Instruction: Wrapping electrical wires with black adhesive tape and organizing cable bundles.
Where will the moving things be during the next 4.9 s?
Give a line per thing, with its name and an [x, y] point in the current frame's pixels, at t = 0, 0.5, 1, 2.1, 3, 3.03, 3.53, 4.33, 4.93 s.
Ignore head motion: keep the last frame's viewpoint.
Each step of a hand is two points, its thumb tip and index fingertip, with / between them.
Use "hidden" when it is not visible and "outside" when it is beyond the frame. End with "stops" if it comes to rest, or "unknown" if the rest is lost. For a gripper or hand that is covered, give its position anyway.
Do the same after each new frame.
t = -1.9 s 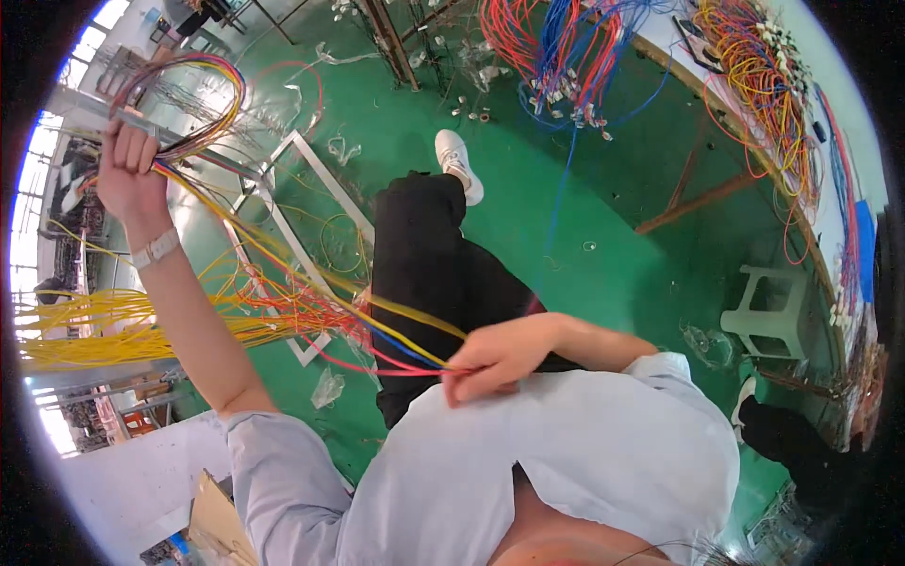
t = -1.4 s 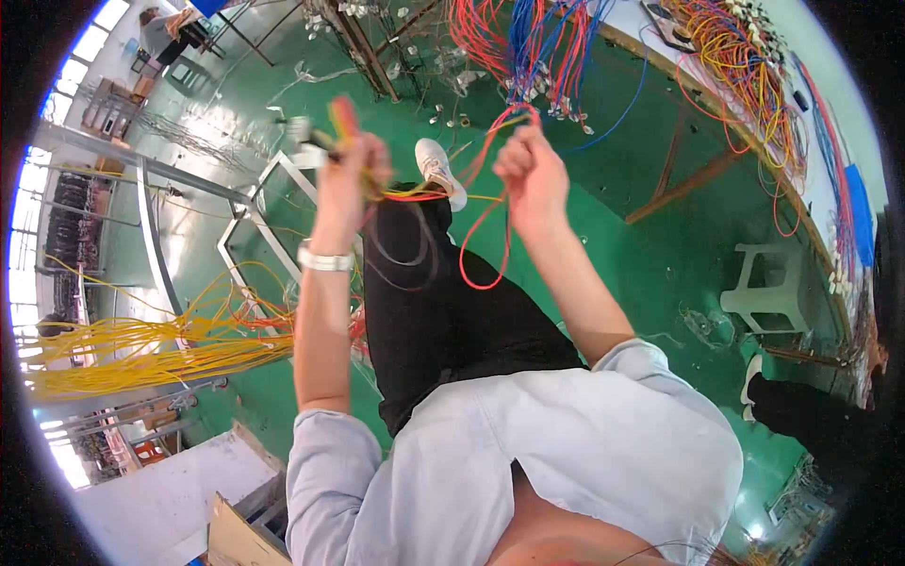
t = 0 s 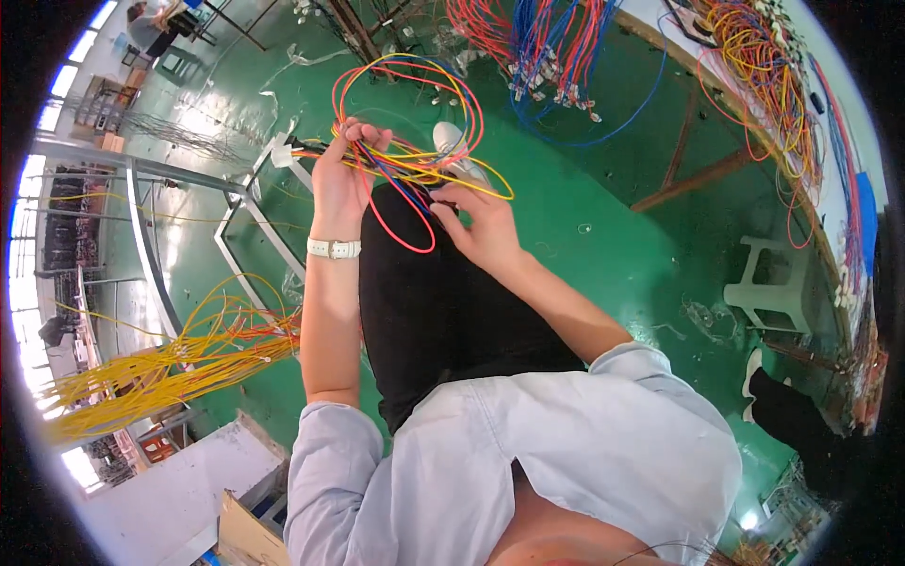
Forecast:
multicolored wire harness bundle: [407, 156] [403, 162] [391, 163] [399, 166] [427, 175] [427, 175] [418, 179] [434, 204] [480, 208]
left hand: [345, 127]/[351, 124] [338, 135]/[343, 131] [324, 139]/[332, 133] [371, 135]/[384, 132] [393, 156]/[408, 146] [393, 156]/[408, 147] [383, 151]/[395, 152] [399, 158]/[413, 154] [444, 160]/[443, 165]
right hand: [442, 206]/[445, 199] [428, 205]/[426, 194] [425, 226]/[415, 211] [426, 279]/[422, 253] [414, 190]/[398, 175] [415, 190]/[398, 177] [424, 170]/[416, 152] [416, 150]/[410, 142] [470, 283]/[492, 295]

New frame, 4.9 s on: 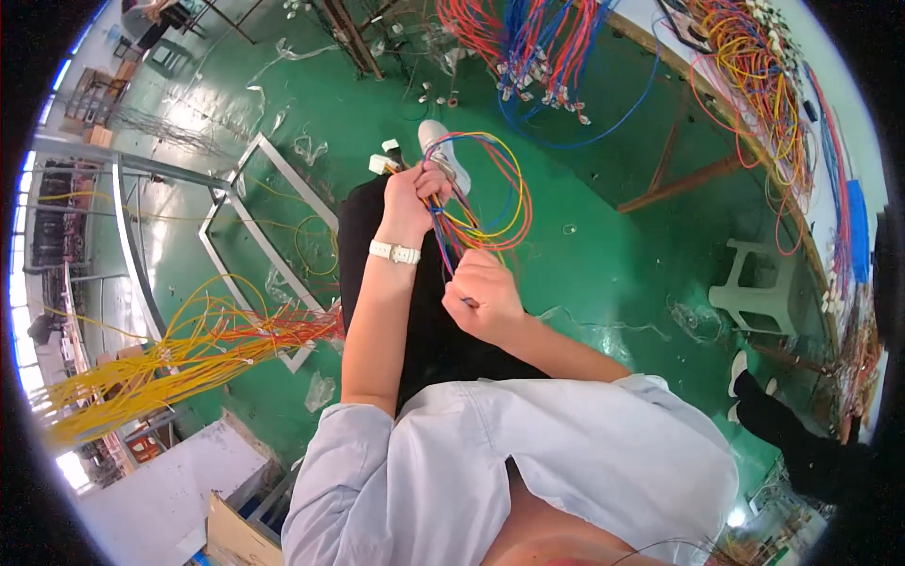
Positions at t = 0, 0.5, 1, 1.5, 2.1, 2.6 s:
multicolored wire harness bundle: [460, 209] [481, 234] [486, 254] [467, 228] [498, 177] hidden
left hand: [424, 159]/[423, 165] [463, 170]/[467, 176] [468, 196]/[477, 209] [442, 181]/[448, 180] [493, 129]/[501, 140] [493, 271]/[506, 248]
right hand: [449, 286]/[472, 298] [538, 125]/[551, 157] [528, 109]/[562, 144] [494, 178]/[500, 189] [551, 183]/[527, 153] unknown

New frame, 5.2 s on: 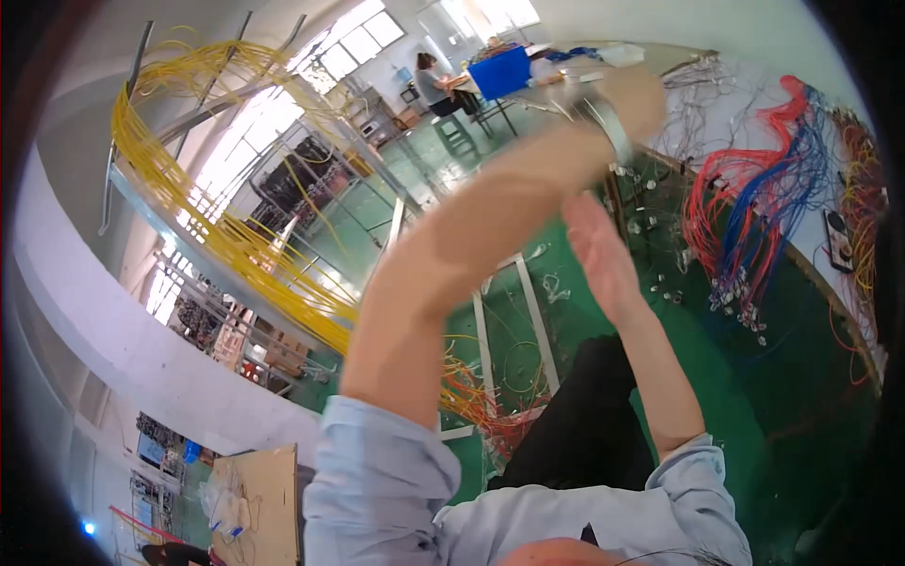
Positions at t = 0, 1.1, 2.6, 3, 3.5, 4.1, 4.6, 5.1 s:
long yellow and red wire: hidden [584, 333] [582, 314] [650, 377] [638, 374] [613, 369] [665, 369] [661, 339]
left hand: [575, 94]/[569, 80] [475, 369]/[464, 356] [500, 342]/[483, 314] [581, 359]/[573, 363] [595, 359]/[584, 361] [611, 362]/[600, 364] [475, 315]/[471, 315] [523, 349]/[517, 327]
right hand: [554, 261]/[542, 216] [604, 328]/[607, 343] [625, 323]/[608, 337] [614, 351]/[572, 378] [666, 348]/[660, 371] [621, 365]/[629, 374] [749, 352]/[747, 352] [726, 321]/[722, 320]

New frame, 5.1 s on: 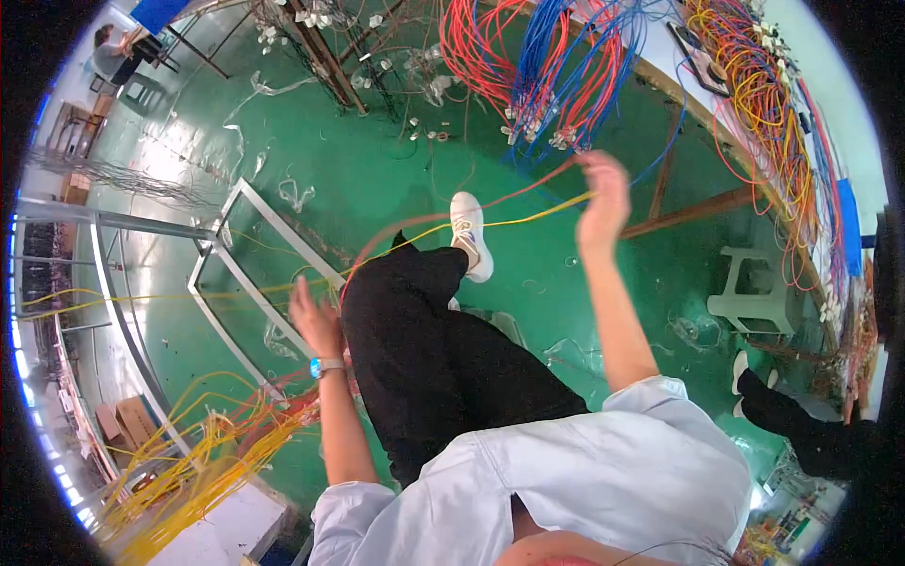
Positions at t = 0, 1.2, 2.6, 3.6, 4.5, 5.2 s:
long yellow and red wire: [502, 221] [446, 214] [516, 288] [547, 234] [559, 352] [551, 329]
brown wire with white connector: hidden hidden [492, 209] [528, 144] [533, 235] [470, 286]
left hand: [320, 298]/[299, 278] [522, 296]/[505, 284] [454, 218]/[462, 220] [354, 176]/[356, 154] [431, 188]/[434, 182] [310, 265]/[332, 303]
right hand: [592, 179]/[584, 177] [474, 153]/[489, 132] [543, 207]/[535, 187] [652, 78]/[662, 131] [664, 211]/[669, 273] [637, 236]/[629, 276]

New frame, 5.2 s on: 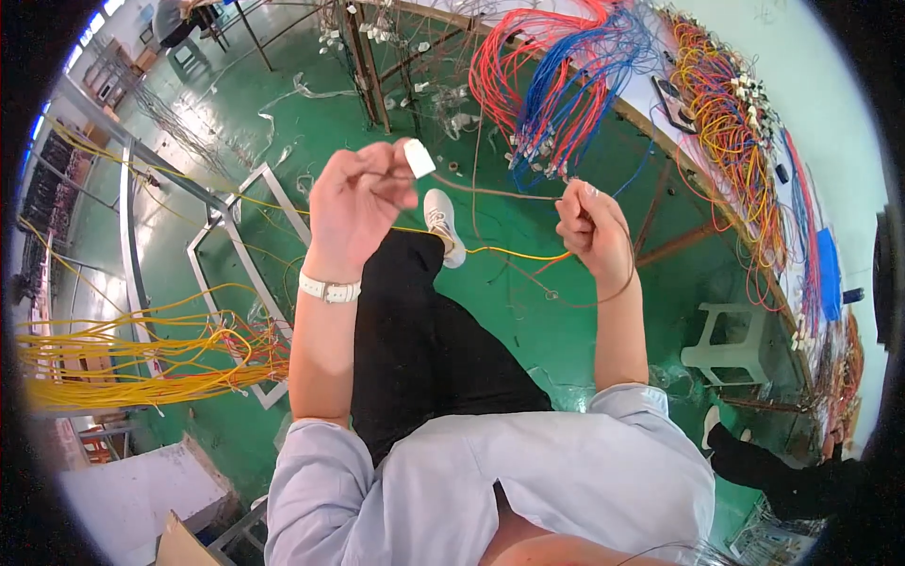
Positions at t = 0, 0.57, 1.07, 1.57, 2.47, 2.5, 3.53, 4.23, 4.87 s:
long yellow and red wire: [516, 255] [502, 246] [495, 259] [470, 201] [461, 178] [461, 180] [473, 196] [456, 220] [434, 304]
brown wire with white connector: [460, 184] [438, 199] [391, 202] [418, 222] [430, 197] [431, 197] [467, 146] [370, 284] [374, 427]
second brown wire with white connector: hidden hidden hidden hidden hidden hidden hidden [474, 132] [450, 135]
left hand: [363, 142]/[368, 171] [375, 143]/[421, 210] [335, 157]/[415, 152] [380, 169]/[454, 141] [394, 158]/[462, 141] [396, 158]/[464, 142] [475, 136]/[489, 144] [420, 268]/[430, 282] [359, 428]/[372, 429]
right hand: [582, 182]/[579, 215] [536, 300]/[541, 297] [532, 266]/[520, 211] [478, 207]/[465, 190] [477, 193]/[479, 183] [476, 193]/[477, 177] [513, 185]/[503, 166] [455, 267]/[455, 262] [463, 131]/[447, 133]

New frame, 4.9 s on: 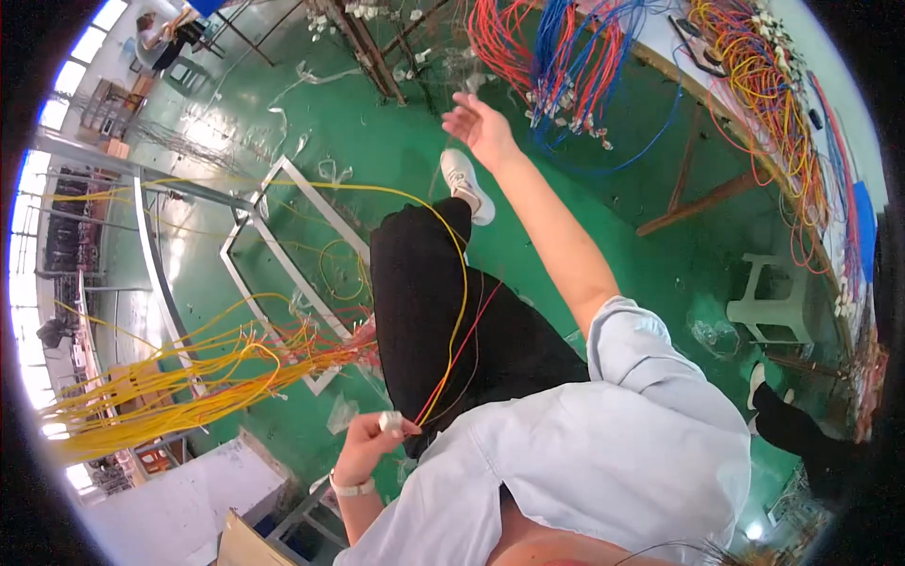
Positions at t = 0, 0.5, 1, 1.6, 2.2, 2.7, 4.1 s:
long yellow and red wire: [461, 290] [475, 254] [460, 207] [466, 236] [497, 292] [474, 253] [459, 238]
brown wire with white connector: [410, 422] [406, 274] [443, 254] [408, 234] [473, 343] [446, 305] [407, 276]
second brown wire with white connector: [455, 106] [435, 224] [519, 100] [443, 265] [489, 328] [497, 320] [509, 317]
left hand: [395, 424]/[409, 423] [413, 253]/[445, 249] [439, 256]/[443, 232] [414, 217]/[446, 210] [477, 327]/[494, 360] [450, 274]/[488, 286] [355, 225]/[373, 232]
right hand: [470, 99]/[454, 103] [466, 325]/[455, 314] [489, 15]/[487, 21] [456, 291]/[463, 302] [494, 136]/[469, 144] [523, 329]/[523, 335] [578, 345]/[587, 358]

